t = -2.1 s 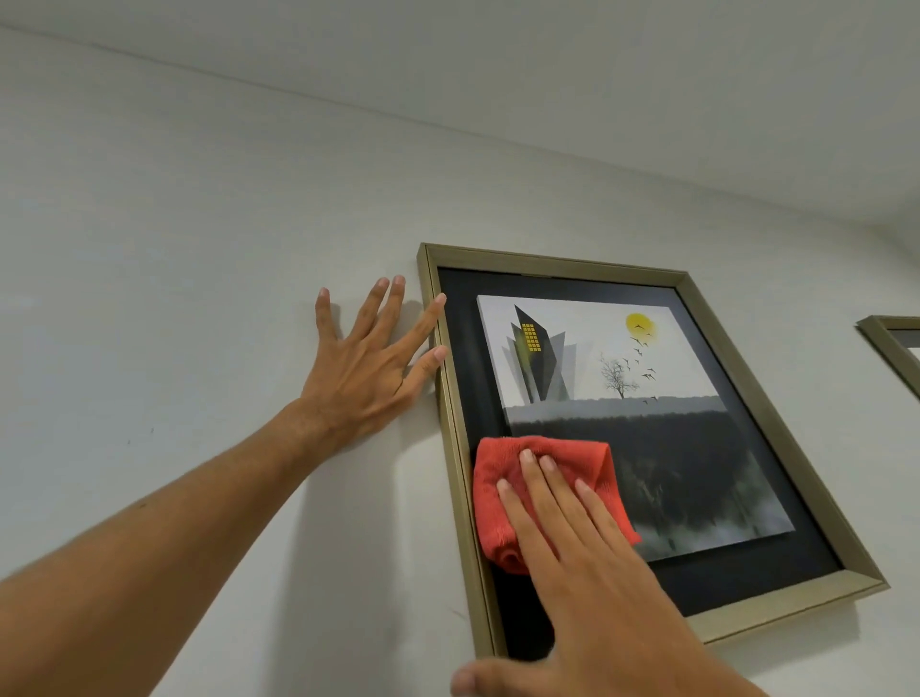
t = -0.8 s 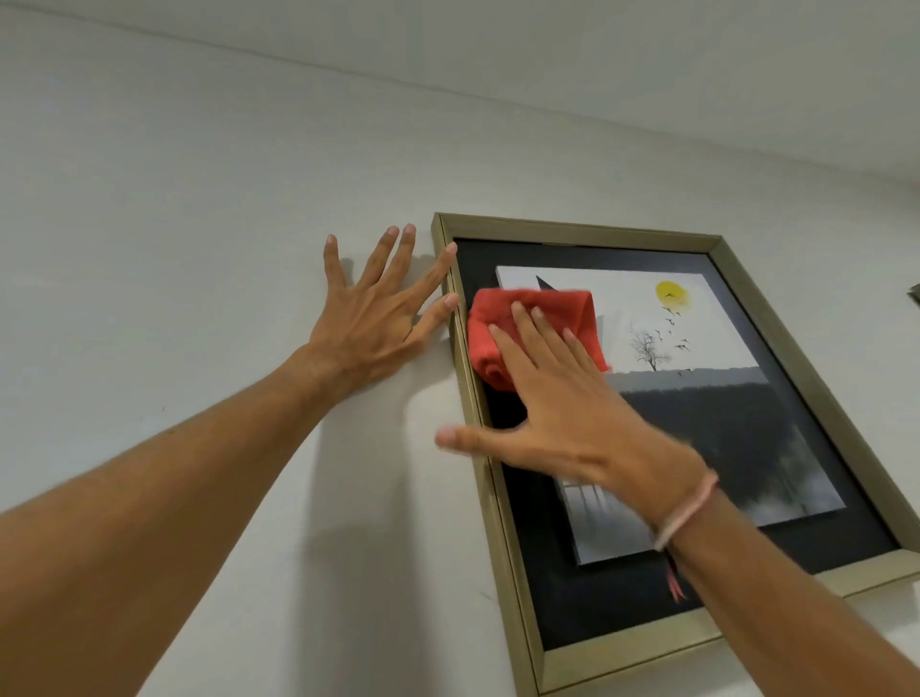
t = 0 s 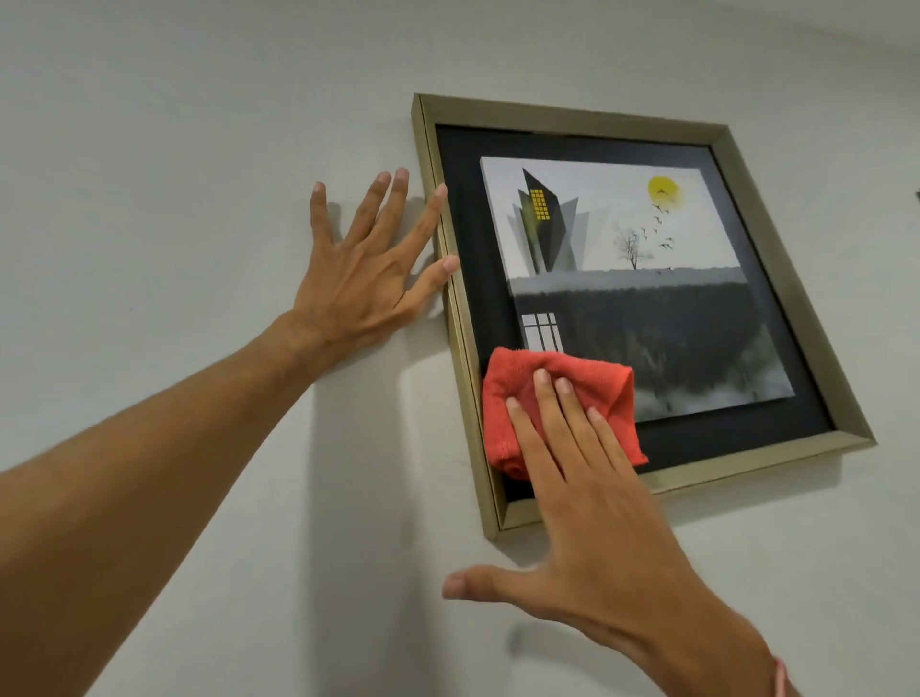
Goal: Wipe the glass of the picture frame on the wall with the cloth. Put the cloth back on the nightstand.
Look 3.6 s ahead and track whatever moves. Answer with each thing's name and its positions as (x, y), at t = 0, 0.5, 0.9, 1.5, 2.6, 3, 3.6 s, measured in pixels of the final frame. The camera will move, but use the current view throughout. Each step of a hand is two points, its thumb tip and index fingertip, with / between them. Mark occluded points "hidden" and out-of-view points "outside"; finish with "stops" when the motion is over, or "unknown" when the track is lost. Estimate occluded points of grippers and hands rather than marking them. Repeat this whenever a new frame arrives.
folded red cloth: (561, 412) (571, 443) (550, 349) (576, 467) hidden hidden hidden
left hand: (449, 261)/(436, 184) (464, 328)/(442, 244) (469, 353)/(445, 263) (448, 379)/(432, 290) unknown
right hand: (442, 573)/(512, 382) (455, 635)/(525, 416) (438, 478)/(503, 321) (539, 535)/(532, 472) unknown

